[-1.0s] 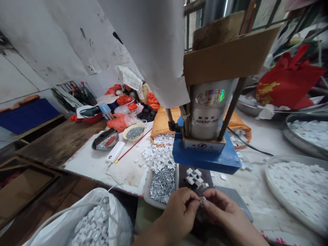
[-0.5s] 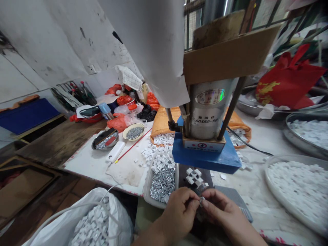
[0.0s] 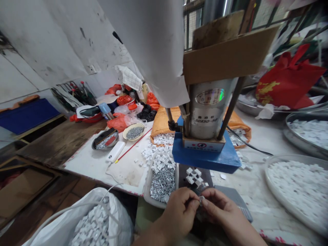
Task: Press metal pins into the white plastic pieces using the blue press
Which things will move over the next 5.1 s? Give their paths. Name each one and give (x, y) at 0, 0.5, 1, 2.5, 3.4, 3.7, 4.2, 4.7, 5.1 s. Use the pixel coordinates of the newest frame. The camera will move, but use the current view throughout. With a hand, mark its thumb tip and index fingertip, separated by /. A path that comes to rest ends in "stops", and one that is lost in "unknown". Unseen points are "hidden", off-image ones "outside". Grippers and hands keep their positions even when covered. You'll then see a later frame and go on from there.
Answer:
left hand: (196, 201)/(200, 204) (195, 202)/(200, 205) (196, 202)/(200, 205) (194, 196)/(198, 201) (198, 206)/(203, 199) (198, 204)/(209, 202) (190, 174)/(194, 175) (192, 173)/(195, 173) (191, 176)/(198, 176)
right hand: (202, 199)/(202, 199) (201, 198)/(202, 199) (203, 199)/(202, 200) (203, 196)/(201, 194) (203, 196)/(202, 191) (201, 195)/(203, 193) (201, 180)/(200, 171) (193, 181)/(191, 170) (194, 183)/(191, 171)

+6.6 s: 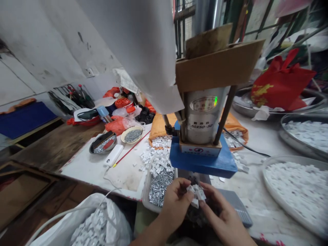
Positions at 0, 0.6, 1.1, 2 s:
lattice of joined white plastic pieces: (196, 194) (163, 197) hidden hidden
left hand: (195, 193)/(190, 186) (160, 191)/(158, 190) (115, 222)/(119, 213) (167, 188)/(169, 191)
right hand: (201, 200)/(198, 185) (195, 204)/(194, 196) (192, 202)/(190, 198) (197, 198)/(196, 189)

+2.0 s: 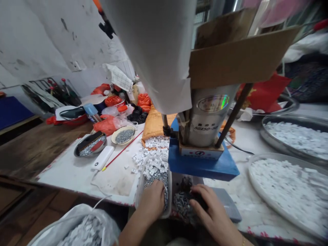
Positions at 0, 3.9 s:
left hand: (161, 190)/(163, 192) (175, 124)/(175, 130)
right hand: (192, 198)/(190, 189) (301, 165)/(291, 161)

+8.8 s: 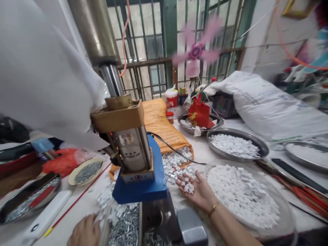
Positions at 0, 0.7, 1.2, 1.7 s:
right hand: (191, 171)/(184, 174) (179, 180)/(180, 175) (175, 177)/(176, 176) (190, 185)/(188, 185)

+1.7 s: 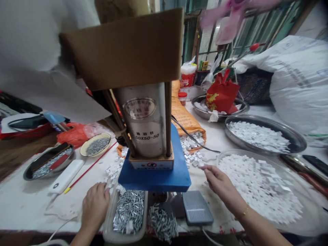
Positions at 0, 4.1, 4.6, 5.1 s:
handful of white plastic pieces: hidden (238, 173) (198, 175) hidden
right hand: (202, 172)/(199, 171) (243, 164)/(233, 164) (203, 161)/(194, 167) (233, 181)/(233, 179)

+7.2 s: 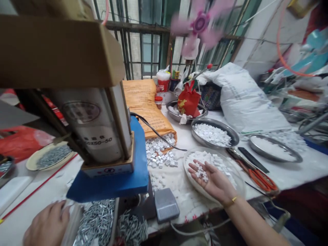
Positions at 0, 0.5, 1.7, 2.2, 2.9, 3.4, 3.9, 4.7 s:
handful of white plastic pieces: hidden hidden hidden hidden (196, 175) (188, 173) hidden hidden
right hand: (201, 164)/(195, 161) (198, 161)/(194, 161) (192, 177)/(197, 184) (195, 165)/(193, 171) (196, 163)/(190, 162) (188, 166)/(186, 163) (175, 158)/(173, 157) (199, 157)/(197, 165)

